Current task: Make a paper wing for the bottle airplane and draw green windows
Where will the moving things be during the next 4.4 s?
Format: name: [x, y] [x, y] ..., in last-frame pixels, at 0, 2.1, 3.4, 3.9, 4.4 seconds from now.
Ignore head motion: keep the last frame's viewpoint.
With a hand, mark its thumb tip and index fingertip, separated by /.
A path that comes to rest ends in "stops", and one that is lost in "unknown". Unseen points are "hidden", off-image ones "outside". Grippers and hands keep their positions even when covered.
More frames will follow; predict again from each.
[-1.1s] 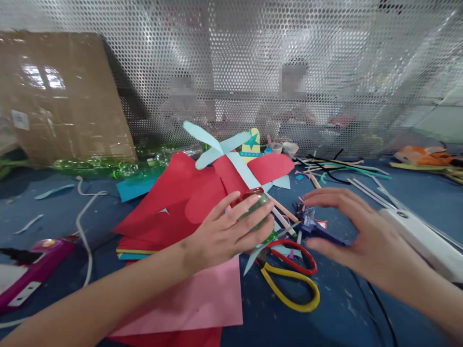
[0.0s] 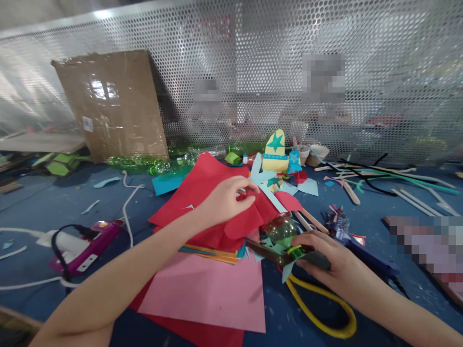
green bottle airplane with red and light blue paper wings: [266, 212] [273, 197] [279, 199] [284, 195] [282, 188]
left hand: [253, 196]/[260, 197] [237, 175]/[243, 176] [250, 193]/[248, 175] [237, 199]/[248, 177] [237, 176]/[242, 177]
right hand: [302, 255]/[290, 250] [338, 217]/[322, 208] [334, 213]/[333, 208] [341, 208]/[338, 204] unknown

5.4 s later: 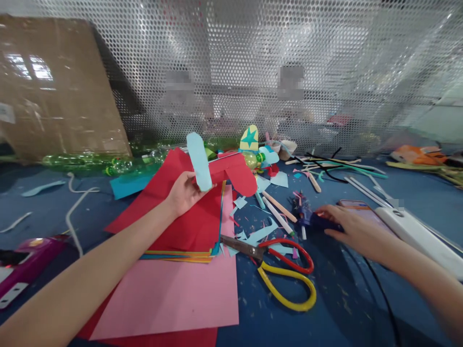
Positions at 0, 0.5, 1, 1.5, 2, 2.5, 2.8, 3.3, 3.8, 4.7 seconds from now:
green bottle airplane with red and light blue paper wings: [231, 166] [231, 166] [231, 169] [234, 173] [236, 176] [236, 177] [238, 178] [234, 172] [237, 179] [240, 206]
white marker with green end: [279, 217] [273, 212] [297, 195] [283, 208] [283, 226] [283, 227] [288, 223] [294, 228] [302, 231] hidden
left hand: [198, 175]/[199, 172] [197, 175]/[199, 172] [196, 175]/[196, 175] [198, 178]/[199, 177] [202, 183]/[204, 174] [202, 184]/[205, 174] [202, 186]/[205, 173] [198, 181]/[199, 176] [200, 172]/[206, 171] [192, 231]/[195, 205]
right hand: [327, 227]/[317, 218] [279, 221]/[280, 218] [294, 207]/[299, 215] [286, 209]/[276, 209] [277, 221]/[268, 223] [276, 224]/[273, 228] [283, 223]/[277, 212] [280, 224]/[277, 209] [297, 236]/[286, 246] [291, 246]/[299, 237]

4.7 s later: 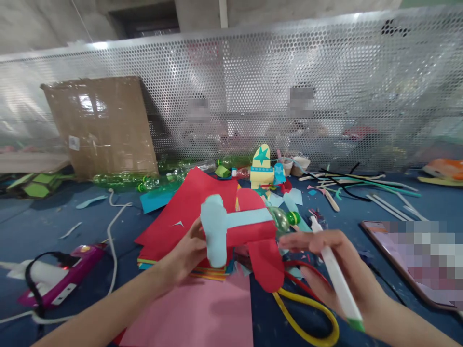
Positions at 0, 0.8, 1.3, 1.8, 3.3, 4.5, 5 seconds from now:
green bottle airplane with red and light blue paper wings: [255, 224] [269, 259] [270, 268] [275, 275] stops
white marker with green end: [336, 274] [313, 272] [306, 299] [310, 304] [316, 301] [322, 285] [321, 285]
left hand: [211, 245]/[214, 221] [225, 305]/[233, 238] [233, 307]/[241, 257] [234, 318]/[245, 261] [235, 314]/[246, 259] [235, 311]/[245, 261] [235, 310]/[245, 261]
right hand: [305, 267]/[311, 258] [287, 259]/[289, 261] [293, 287]/[288, 282] [280, 283]/[286, 294] [284, 279]/[294, 299] [290, 270]/[301, 283] [289, 268]/[296, 282]

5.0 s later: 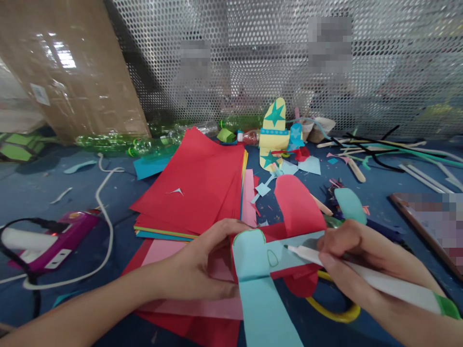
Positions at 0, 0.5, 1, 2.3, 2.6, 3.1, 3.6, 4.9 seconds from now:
white marker with green end: [373, 279] [367, 282] [378, 282] [401, 256] [396, 257] [385, 260] [395, 270] [413, 244]
right hand: [317, 250]/[329, 269] [315, 258]/[329, 280] [324, 253]/[350, 279] [343, 227]/[369, 255] [341, 230]/[363, 255] [326, 240]/[348, 258] [340, 247]/[363, 272] [356, 221]/[386, 246]

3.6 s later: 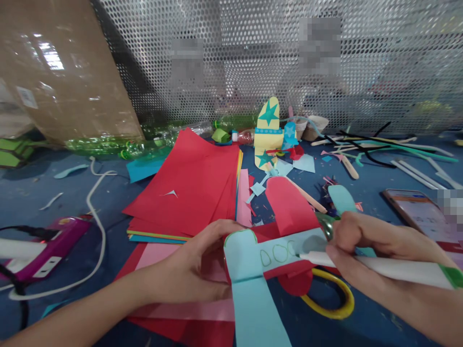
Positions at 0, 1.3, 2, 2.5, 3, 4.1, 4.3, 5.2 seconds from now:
white marker with green end: [382, 267] [399, 241] [392, 253] [400, 251] [398, 243] [414, 235] [414, 235] [412, 245]
right hand: [330, 245]/[352, 271] [345, 220]/[373, 243] [340, 235]/[359, 252] [353, 231]/[369, 251] [345, 220]/[367, 245] [364, 215]/[389, 243] [366, 215]/[389, 244] [358, 226]/[377, 249]

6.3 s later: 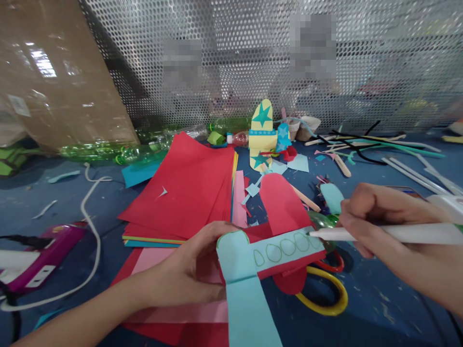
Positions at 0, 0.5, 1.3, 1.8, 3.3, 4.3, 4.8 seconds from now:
white marker with green end: [389, 234] [330, 295] [324, 287] [324, 288] [330, 287] [325, 288] [325, 288]
right hand: [338, 213]/[363, 238] [280, 261]/[295, 262] [286, 276]/[287, 277] [284, 269]/[285, 273] [292, 271]/[294, 280] [290, 278]/[291, 282] [288, 277]/[293, 283]

